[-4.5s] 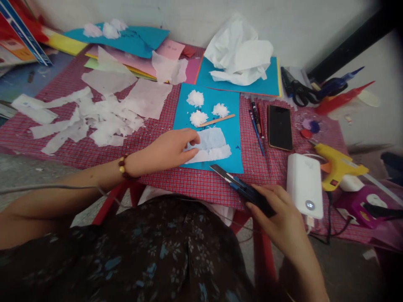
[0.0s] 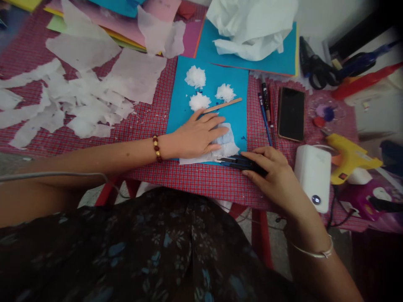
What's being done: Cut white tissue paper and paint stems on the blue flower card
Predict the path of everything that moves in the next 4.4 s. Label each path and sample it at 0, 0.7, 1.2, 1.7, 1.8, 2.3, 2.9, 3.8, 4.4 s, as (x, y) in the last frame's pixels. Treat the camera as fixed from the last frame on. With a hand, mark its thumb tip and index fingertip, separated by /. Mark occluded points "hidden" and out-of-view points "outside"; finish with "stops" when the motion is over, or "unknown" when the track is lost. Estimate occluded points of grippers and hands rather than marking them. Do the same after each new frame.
blue and black utility knife: (239, 163) (241, 171) (235, 165) (235, 174) (234, 176) (233, 173) (233, 168) (225, 171) (229, 181)
left hand: (233, 144)/(240, 130) (233, 145)/(241, 131) (235, 145)/(242, 131) (233, 145)/(241, 131) (233, 146)/(241, 131) (220, 146)/(233, 123) (213, 148)/(226, 131) stops
right hand: (258, 167)/(252, 153) (261, 178)/(258, 161) (253, 168)/(248, 155) (251, 178)/(247, 163) (253, 180)/(249, 165) (252, 180)/(249, 165) (252, 173)/(246, 159) (239, 176)/(233, 159) (247, 188)/(244, 170)

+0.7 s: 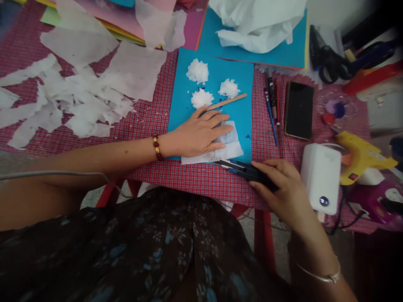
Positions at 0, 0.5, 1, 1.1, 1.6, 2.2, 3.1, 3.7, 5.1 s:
blue and black utility knife: (244, 171) (235, 163) (234, 171) (234, 173) (235, 174) (234, 168) (220, 168) (225, 179) (270, 165)
left hand: (236, 144)/(245, 129) (238, 144)/(245, 130) (237, 144)/(244, 129) (236, 145)/(245, 129) (223, 146)/(236, 122) (215, 147)/(229, 130) (216, 148)/(230, 129) (216, 149)/(230, 130) (234, 153)/(226, 144)
right hand: (266, 178)/(262, 161) (257, 168)/(252, 154) (255, 178)/(251, 162) (257, 180)/(253, 165) (256, 181)/(253, 165) (256, 174)/(250, 159) (242, 176)/(236, 159) (250, 189)/(247, 171) (277, 180)/(278, 166)

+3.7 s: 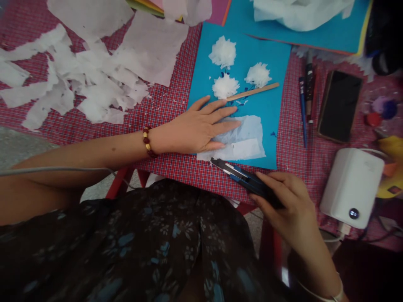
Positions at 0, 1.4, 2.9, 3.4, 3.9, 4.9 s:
blue and black utility knife: (248, 180) (338, 175) hidden hidden (331, 124) (331, 124)
rectangular piece of white tissue paper: (232, 140) (242, 138) (219, 131) (219, 131) (219, 131) (244, 127)
left hand: (234, 144)/(252, 124) (257, 151)/(247, 140) unknown
right hand: (268, 190)/(268, 171) (304, 185)/(305, 169) unknown

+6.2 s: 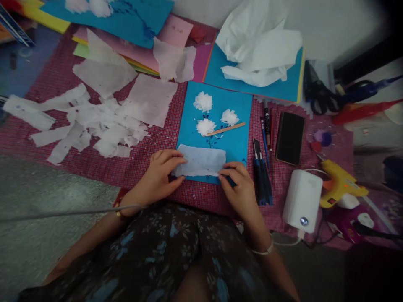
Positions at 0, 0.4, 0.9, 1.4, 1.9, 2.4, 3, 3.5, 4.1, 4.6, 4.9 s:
rectangular piece of white tissue paper: (200, 162) (199, 164) (199, 165) (199, 165) (201, 166) (201, 165) (200, 166) (202, 164) (210, 167) (208, 166) (202, 167)
left hand: (194, 172)/(199, 163) (190, 165)/(192, 167) (189, 163)/(184, 169) (189, 164)/(184, 168) (190, 164)/(185, 168) (191, 164)/(185, 167) (189, 164)/(192, 149) (210, 191)/(219, 173) (221, 170)/(220, 173) (224, 170)/(224, 173) (202, 147)/(202, 147)
right hand: (235, 173)/(231, 174) (237, 174)/(235, 166) (238, 172)/(239, 163) (237, 173)/(238, 162) (237, 175)/(236, 162) (240, 175)/(239, 160) (234, 183)/(226, 175) (231, 186)/(224, 177) (233, 188)/(226, 181) stops

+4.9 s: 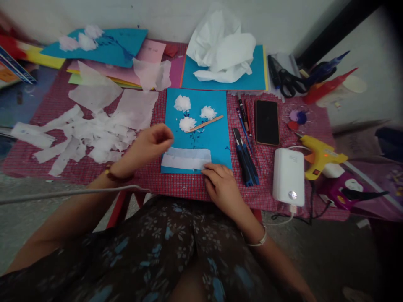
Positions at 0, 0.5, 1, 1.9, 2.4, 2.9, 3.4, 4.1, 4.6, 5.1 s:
blue and black utility knife: (244, 157) (242, 156) (247, 154) (230, 176) (229, 177) (227, 177) (227, 168) stops
rectangular piece of white tissue paper: (186, 159) (189, 159) (187, 157) (186, 160) (187, 160) (192, 164) (196, 160) (190, 154) (187, 157) (189, 152)
left hand: (184, 140)/(184, 141) (194, 154)/(192, 158) (216, 161)/(215, 165) (217, 170)/(214, 171) (217, 166)/(212, 169) (216, 156)/(215, 161) (221, 166)/(222, 154) (207, 173)/(206, 171) (201, 172)/(206, 170) (207, 159)/(201, 164)
right hand: (220, 177)/(212, 171) (255, 168)/(254, 161) (263, 169)/(267, 154) (258, 184)/(246, 171) (257, 185)/(244, 171) (256, 185)/(245, 171) (258, 177)/(247, 163) stops

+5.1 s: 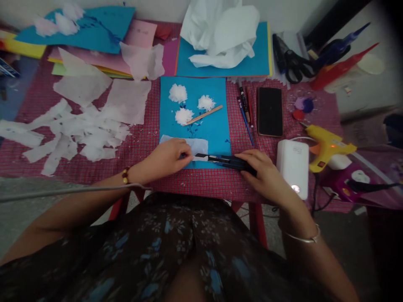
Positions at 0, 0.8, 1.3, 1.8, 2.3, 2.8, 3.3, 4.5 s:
blue and black utility knife: (227, 161) (228, 163) (237, 156) (242, 152) stops
rectangular piece of white tissue paper: (185, 148) (188, 150) (187, 149) (183, 149) (188, 153) (192, 152) stops
left hand: (205, 154)/(199, 160) (193, 153)/(199, 138) (188, 162)/(191, 152) (170, 147)/(179, 144) (180, 173)/(193, 149) (184, 153)/(179, 158) (189, 142)/(185, 145) (206, 184)/(211, 164)
right hand: (258, 168)/(246, 155) (259, 168)/(246, 155) (261, 165)/(256, 150) (219, 175)/(213, 167) (219, 170)/(217, 171) (230, 159)/(228, 157) (231, 161)/(229, 154) (219, 177)/(211, 165)

